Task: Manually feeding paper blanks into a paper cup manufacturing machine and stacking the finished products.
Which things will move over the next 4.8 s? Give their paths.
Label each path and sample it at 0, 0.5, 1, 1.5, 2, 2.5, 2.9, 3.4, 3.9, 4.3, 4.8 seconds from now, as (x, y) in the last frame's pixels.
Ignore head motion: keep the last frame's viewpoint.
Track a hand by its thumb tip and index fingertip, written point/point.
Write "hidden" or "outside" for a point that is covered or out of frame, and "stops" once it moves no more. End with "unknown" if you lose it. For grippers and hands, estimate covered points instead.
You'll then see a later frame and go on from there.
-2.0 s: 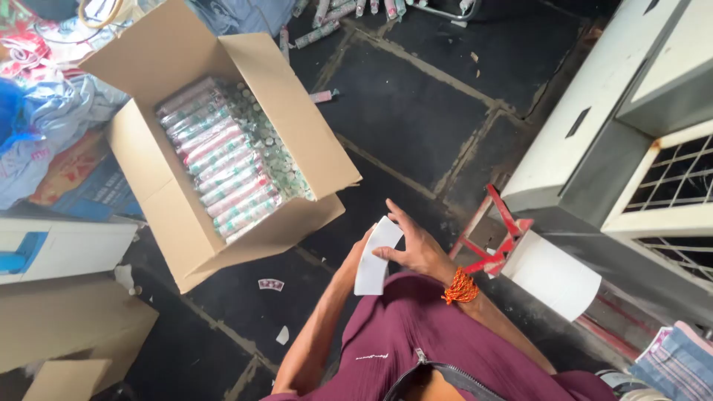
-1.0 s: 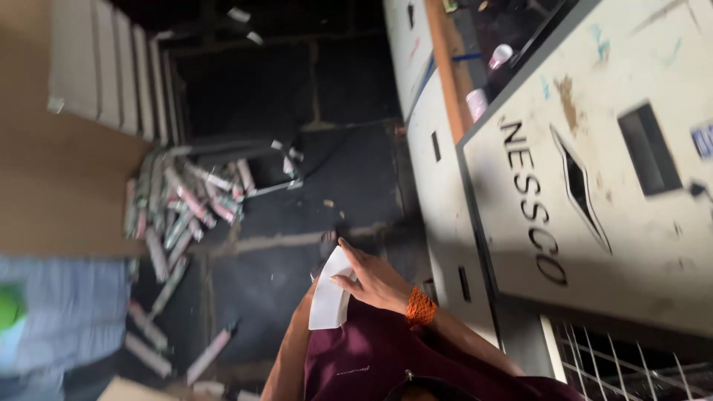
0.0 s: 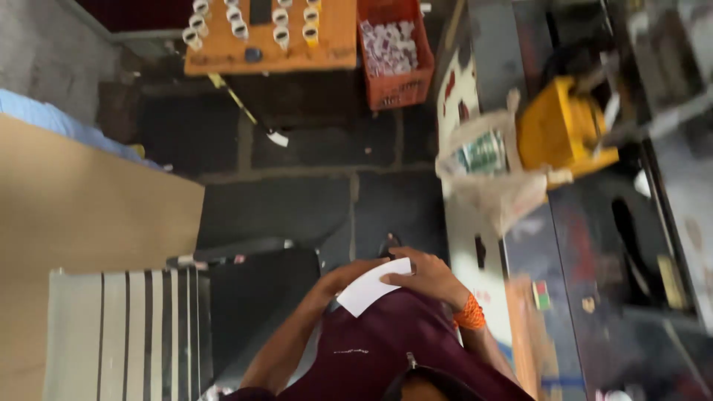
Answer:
stack of white curved paper blanks: (372, 285) (409, 135) (446, 76) (466, 78) (477, 52) (486, 41) stops
left hand: (385, 258)/(394, 265) (440, 81)/(440, 99) (483, 45)/(465, 62) (505, 50)/(495, 65) outside/(516, 7) outside outside outside outside outside outside
right hand: (385, 277)/(392, 248) (440, 85)/(452, 88) (487, 6)/(495, 32) (507, 12)/(513, 42) outside/(511, 27) outside outside outside outside outside outside

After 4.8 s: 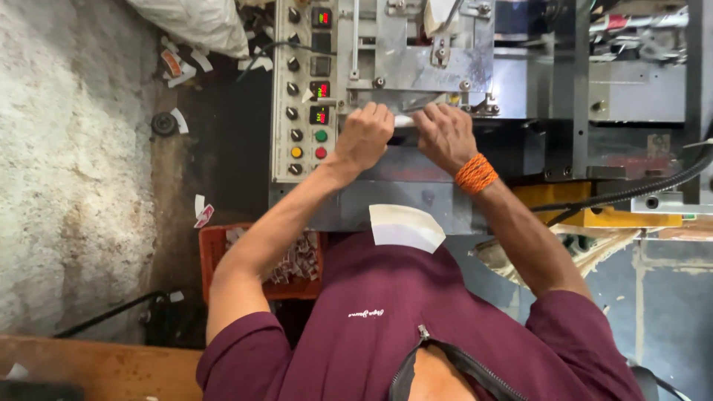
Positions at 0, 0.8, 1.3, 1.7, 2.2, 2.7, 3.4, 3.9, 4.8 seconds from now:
white curved paper blank: (403, 120) (398, 171) (396, 171) (396, 171) (396, 171) (396, 171) (396, 171) hidden hidden
white curved paper blank: hidden hidden hidden hidden (401, 84) (401, 73) (401, 134) (398, 172) (393, 173)
left hand: (381, 131)/(384, 123) (383, 176)/(378, 170) (387, 230)/(393, 213) (389, 223)/(397, 206) (382, 103)/(383, 71) (368, 86)/(377, 52) (381, 144)/(382, 131) (382, 177)/(383, 166) (386, 222)/(394, 205)
right hand: (424, 124)/(418, 120) (408, 168)/(416, 159) (417, 240)/(417, 211) (416, 238)/(420, 213) (413, 104)/(415, 64) (417, 91)/(416, 54) (424, 140)/(417, 129) (402, 170)/(407, 158) (413, 238)/(416, 211)

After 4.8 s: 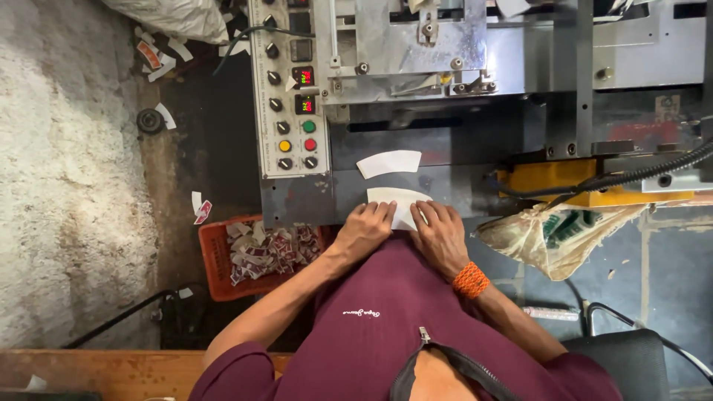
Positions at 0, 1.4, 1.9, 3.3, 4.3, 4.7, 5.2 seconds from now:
white curved paper blank: hidden (398, 210) (386, 67) (397, 162) (389, 167) stops
white curved paper blank: hidden hidden hidden hidden (405, 217) (390, 64) (396, 87)
left hand: (384, 219)/(391, 201) (387, 228)/(383, 199) (356, 75)/(363, 45) (386, 186)/(392, 181) (391, 230)/(391, 200) (358, 74)/(362, 41) (369, 95)/(370, 88)
right hand: (414, 233)/(414, 205) (411, 222)/(409, 191) (402, 86)/(395, 45) (408, 166)/(419, 157) (413, 222)/(418, 197) (407, 81)/(403, 41) (421, 92)/(415, 83)

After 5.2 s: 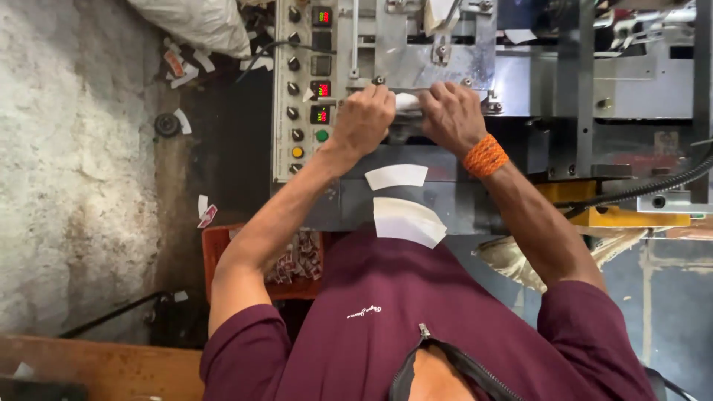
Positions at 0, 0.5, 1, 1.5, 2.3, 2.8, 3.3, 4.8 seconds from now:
white curved paper blank: (407, 102) (400, 174) (396, 175) (396, 175) (396, 175) hidden hidden hidden
white curved paper blank: hidden hidden hidden hidden (396, 85) (397, 165) (394, 171) (394, 171)
left hand: (381, 110)/(383, 103) (388, 180)/(386, 169) (387, 236)/(395, 218) (389, 226)/(394, 208) (373, 93)/(372, 85) (392, 175)/(390, 161) (396, 230)/(399, 220) (374, 104)/(377, 95)
right hand: (429, 110)/(424, 101) (404, 173)/(409, 160) (413, 246)/(415, 227) (416, 239)/(418, 214) (411, 91)/(413, 82) (405, 168)/(412, 155) (411, 230)/(417, 216) (422, 98)/(421, 92)

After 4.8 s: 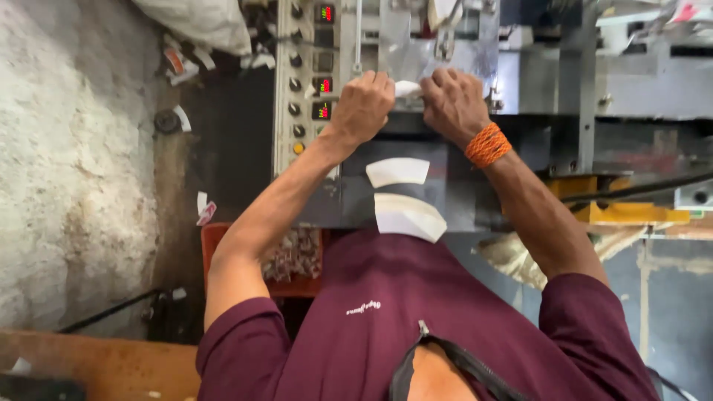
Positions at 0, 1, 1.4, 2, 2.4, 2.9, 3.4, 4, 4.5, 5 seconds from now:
white curved paper blank: (407, 88) (397, 174) (397, 174) (397, 174) (397, 174) hidden hidden hidden hidden hidden
white curved paper blank: hidden hidden hidden (403, 81) (407, 89) (400, 170) (397, 176) stops
white curved paper blank: hidden hidden hidden hidden hidden hidden hidden (406, 169) (402, 80) (400, 158)
left hand: (380, 106)/(383, 97) (391, 236)/(399, 219) (390, 225)/(398, 205) (376, 87)/(382, 58) (382, 99)/(383, 91) (387, 173)/(387, 161) (389, 235)/(396, 213) (387, 180)/(392, 154) (380, 89)/(382, 71) (390, 162)/(389, 149)
right hand: (428, 100)/(428, 95) (415, 245)/(418, 226) (416, 237)/(419, 212) (419, 97)/(417, 58) (431, 98)/(428, 90) (406, 167)/(411, 154) (420, 238)/(414, 211) (418, 193)/(418, 163) (420, 93)/(419, 71) (413, 163)/(414, 140)

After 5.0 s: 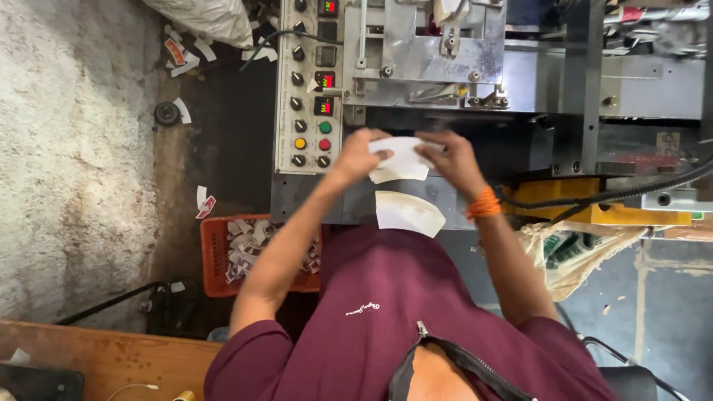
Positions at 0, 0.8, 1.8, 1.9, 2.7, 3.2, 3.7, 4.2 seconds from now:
white curved paper blank: hidden hidden (402, 70) (404, 72) (401, 161) stops
white curved paper blank: hidden hidden hidden hidden hidden hidden (411, 100) (408, 70)
left hand: (391, 154)/(391, 141) (385, 219)/(394, 198) (379, 78)/(386, 51) (380, 82)/(381, 71) (383, 164)/(380, 147) (390, 215)/(397, 194) (383, 112)/(392, 79) (383, 81)/(385, 71)
right hand: (415, 155)/(416, 132) (418, 224)/(417, 199) (419, 91)/(419, 55) (423, 83)/(423, 69) (411, 157)/(427, 148) (415, 221)/(417, 193) (427, 118)/(427, 84) (427, 79)/(428, 69)

